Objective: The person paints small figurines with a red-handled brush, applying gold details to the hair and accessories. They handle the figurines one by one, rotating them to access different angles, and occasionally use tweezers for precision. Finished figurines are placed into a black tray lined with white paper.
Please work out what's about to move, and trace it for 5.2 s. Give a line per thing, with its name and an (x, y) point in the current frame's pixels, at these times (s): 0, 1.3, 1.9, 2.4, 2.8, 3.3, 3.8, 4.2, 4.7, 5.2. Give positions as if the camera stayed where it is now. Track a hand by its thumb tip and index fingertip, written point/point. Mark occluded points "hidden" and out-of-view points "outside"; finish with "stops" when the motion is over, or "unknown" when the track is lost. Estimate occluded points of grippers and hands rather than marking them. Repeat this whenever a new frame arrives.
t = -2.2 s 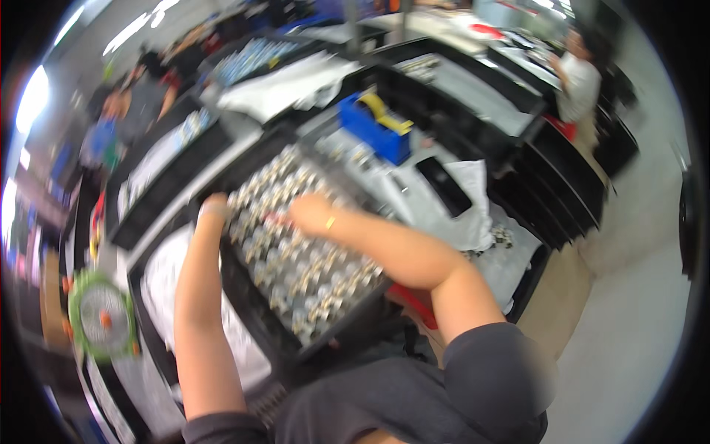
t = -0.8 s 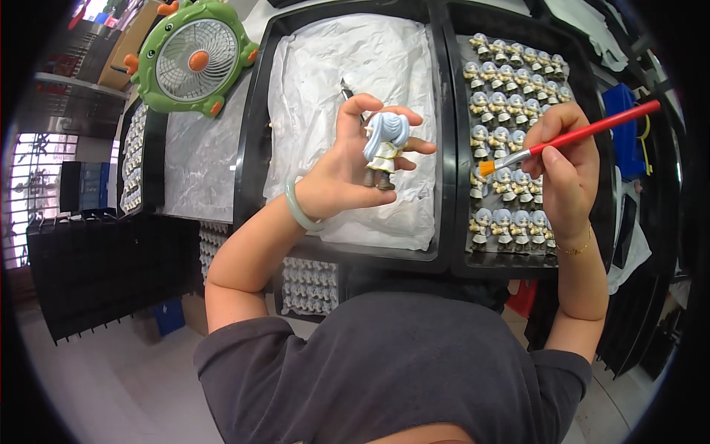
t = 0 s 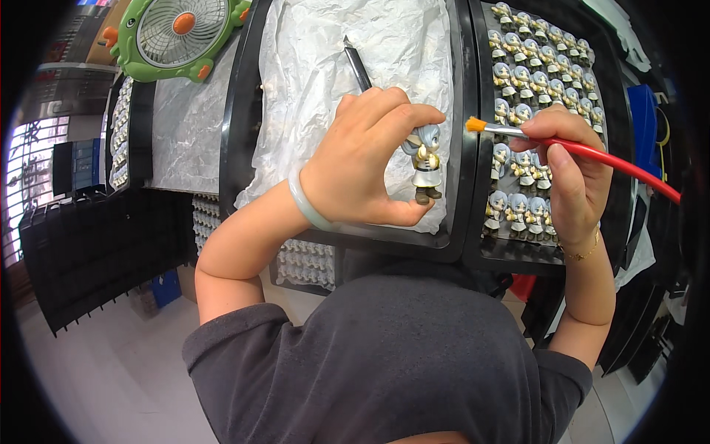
red-handled brush: (577, 148) (466, 191) (462, 194) (432, 188) (431, 180) (461, 173) (372, 81) (353, 124) (521, 159) (614, 145)
metal craft knife: (358, 68) (358, 68) (358, 68) (358, 68) (358, 68) (358, 68) (361, 57) (309, 93) (335, 148) (335, 148)
blue-haired figurine: (425, 162) outside stops
blue-haired figurine: (504, 16) (504, 16) (504, 16) (504, 15) outside (318, 31) (285, 51) (235, 37) (270, 84) (461, 144)
left hand: (407, 193)/(437, 120) (288, 18)/outside (273, 15)/outside outside outside (309, 59)/(322, 5) (312, 63)/(300, 34) (282, 33)/(252, 17) (353, 142)/(302, 9) (444, 170)/(473, 104)
right hand: (552, 149)/(525, 127) (448, 186)/(441, 168) (445, 189)/(445, 174) (431, 187)/(436, 175) (431, 184)/(433, 170) (446, 161)/(440, 151) (374, 81)/(374, 60) (347, 121)/(338, 106) (489, 147)/(486, 114) (595, 121)/(565, 112)

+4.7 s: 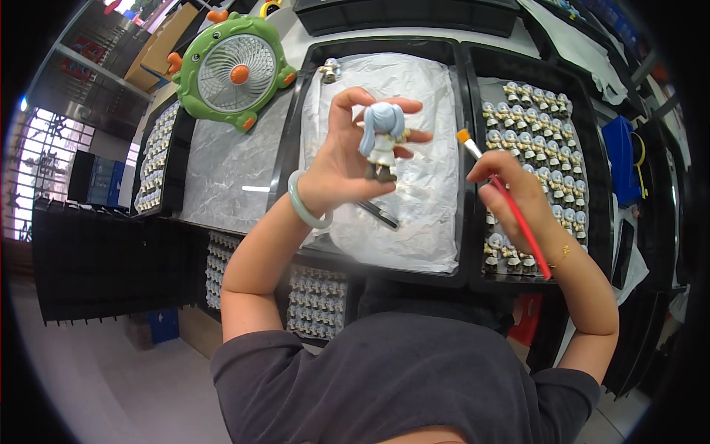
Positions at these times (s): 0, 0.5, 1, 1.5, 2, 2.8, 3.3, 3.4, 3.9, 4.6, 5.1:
red-handled brush: (506, 199) (575, 174) (560, 214) (538, 221) (546, 219) (556, 218) (562, 186) (554, 178) (553, 177) (592, 176) (579, 178)
blue-haired figurine: (382, 140) (465, 189) (465, 199) (352, 52) (356, 67) stops
blue-haired figurine: (511, 91) (511, 91) (511, 91) (511, 91) (511, 91) (511, 91) (511, 91) (511, 91) (491, 66) (499, 170) (484, 193)
left hand: (395, 187)/(372, 94) (452, 214)/(472, 163) (456, 229)/(473, 176) (348, 72)/(334, 42) (334, 87)/(342, 61) (289, 100)/(281, 80) (442, 56)/(448, 31) (484, 67)/(491, 46) (486, 62)/(486, 51) (487, 206)/(512, 133) (485, 217)/(494, 161)
right hand: (483, 193)/(480, 170) (558, 160)/(537, 160) (512, 206)/(510, 207) (498, 204)/(501, 203) (508, 211)/(505, 208) (534, 196)/(533, 187) (549, 172)/(541, 166) (542, 169)/(536, 164) (547, 170)/(538, 163) (576, 160)/(559, 157) (568, 170)/(549, 173)

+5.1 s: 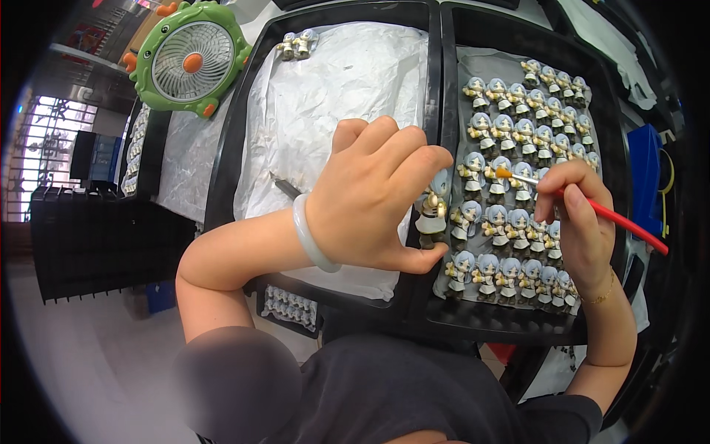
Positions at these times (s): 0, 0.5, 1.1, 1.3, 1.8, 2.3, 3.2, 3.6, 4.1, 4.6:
red-handled brush: (588, 204) (583, 208) (557, 241) (544, 256) (535, 276) (552, 284) hidden (555, 222) (546, 209) (589, 212)
blue-haired figurine: (434, 206) (400, 85) (324, 40) stops
blue-haired figurine: (532, 72) (532, 72) (532, 72) (532, 72) (532, 72) (532, 68) (377, 106) (394, 134) (418, 144) (443, 196)
left hand: (429, 240)/(446, 162) (418, 136)/(402, 62) (316, 57)/(323, 24) (310, 58)/(324, 27) (347, 23)/(346, 1) (518, 65)/(522, 56) (382, 137)/(378, 81) (376, 176)/(374, 104) (376, 178)/(379, 101) (439, 232)/(439, 99)
right hand: (572, 188)/(541, 186) (549, 193)/(521, 199) (511, 227)/(506, 219) (497, 241)/(496, 232) (496, 248)/(500, 237) (518, 248)/(536, 231) unknown

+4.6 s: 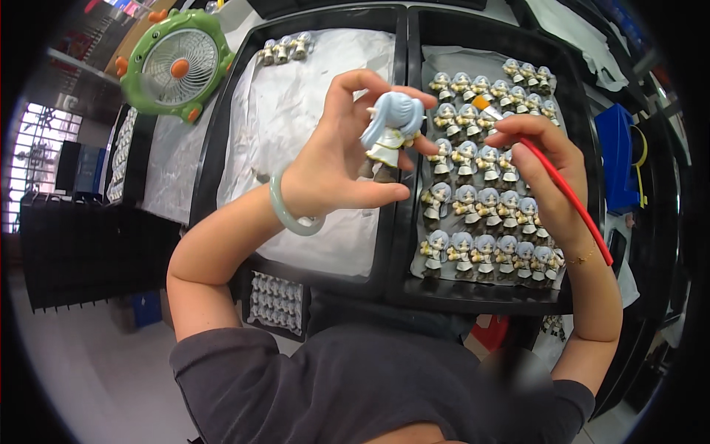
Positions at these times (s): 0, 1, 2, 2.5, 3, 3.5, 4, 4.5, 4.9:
red-handled brush: (549, 169) (529, 173) (549, 187) (519, 214) (502, 234) (507, 239) (517, 217) (553, 172) (544, 172)
blue-haired figurine: (390, 133) (411, 171) (297, 42) (319, 44) stops
blue-haired figurine: (514, 71) (514, 71) (514, 71) (514, 71) (514, 71) (509, 68) (498, 39) (373, 120) (393, 155)
left hand: (405, 196)/(395, 78) (405, 208)/(428, 135) (320, 67)/(302, 24) (321, 63)/(319, 29) (328, 46)/(327, 19) (506, 72)/(504, 63) (494, 38)/(502, 26) (377, 186)/(384, 70) (388, 201)/(407, 115)
right hand: (519, 147)/(499, 126) (507, 171)/(490, 149) (520, 179)/(501, 157) (483, 194)/(474, 174) (467, 211)/(462, 194) (475, 218)/(469, 200) (483, 190)/(487, 179) (527, 160)/(502, 146) (518, 164)/(495, 149)

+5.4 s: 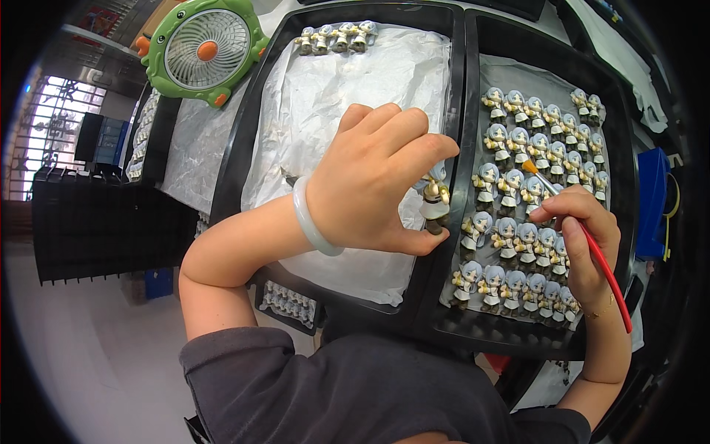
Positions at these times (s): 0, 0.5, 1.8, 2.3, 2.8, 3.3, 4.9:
red-handled brush: (586, 236) (572, 255) (550, 285) (596, 253) (596, 243) (592, 240) (599, 410)
blue-haired figurine: (435, 198) (373, 26) (390, 34) stops
blue-haired figurine: (580, 102) (580, 102) (573, 83) (441, 137) (439, 186) (440, 215) (402, 30)
left hand: (424, 219)/(454, 152) (382, 49)/(371, 6) (572, 79)/(572, 65) (431, 203)/(458, 80) (424, 252)/(473, 144) (431, 242)/(482, 179) (408, 50)/(403, 12)
right hand: (566, 225)/(547, 206) (545, 231)/(537, 219) (536, 256)/(550, 233) (570, 238)/(573, 214) (574, 230)/(567, 202) (571, 230)/(562, 204) unknown

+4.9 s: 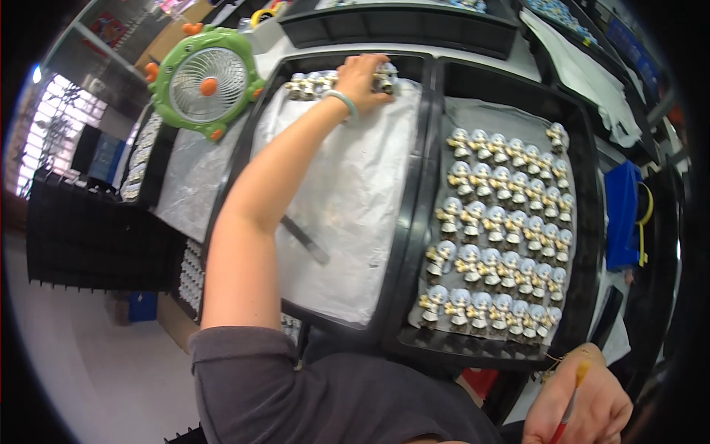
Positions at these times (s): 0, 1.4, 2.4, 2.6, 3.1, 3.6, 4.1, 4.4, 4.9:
red-handled brush: (570, 404) (591, 288) (548, 246) (548, 248) (541, 261) (604, 312) (529, 409) (577, 431) (664, 234)
blue-haired figurine: (556, 138) (477, 156) (410, 239) (413, 242) (419, 250) (649, 241) (529, 399) hidden hidden
left hand: (389, 97)/(386, 61) (456, 184)/(487, 126) (407, 265)/(420, 200) (407, 263)/(425, 201) (402, 271)/(438, 214) (448, 230)/(500, 139) (437, 183)/(467, 162) (463, 163)/(475, 152) (453, 114)/(453, 104)

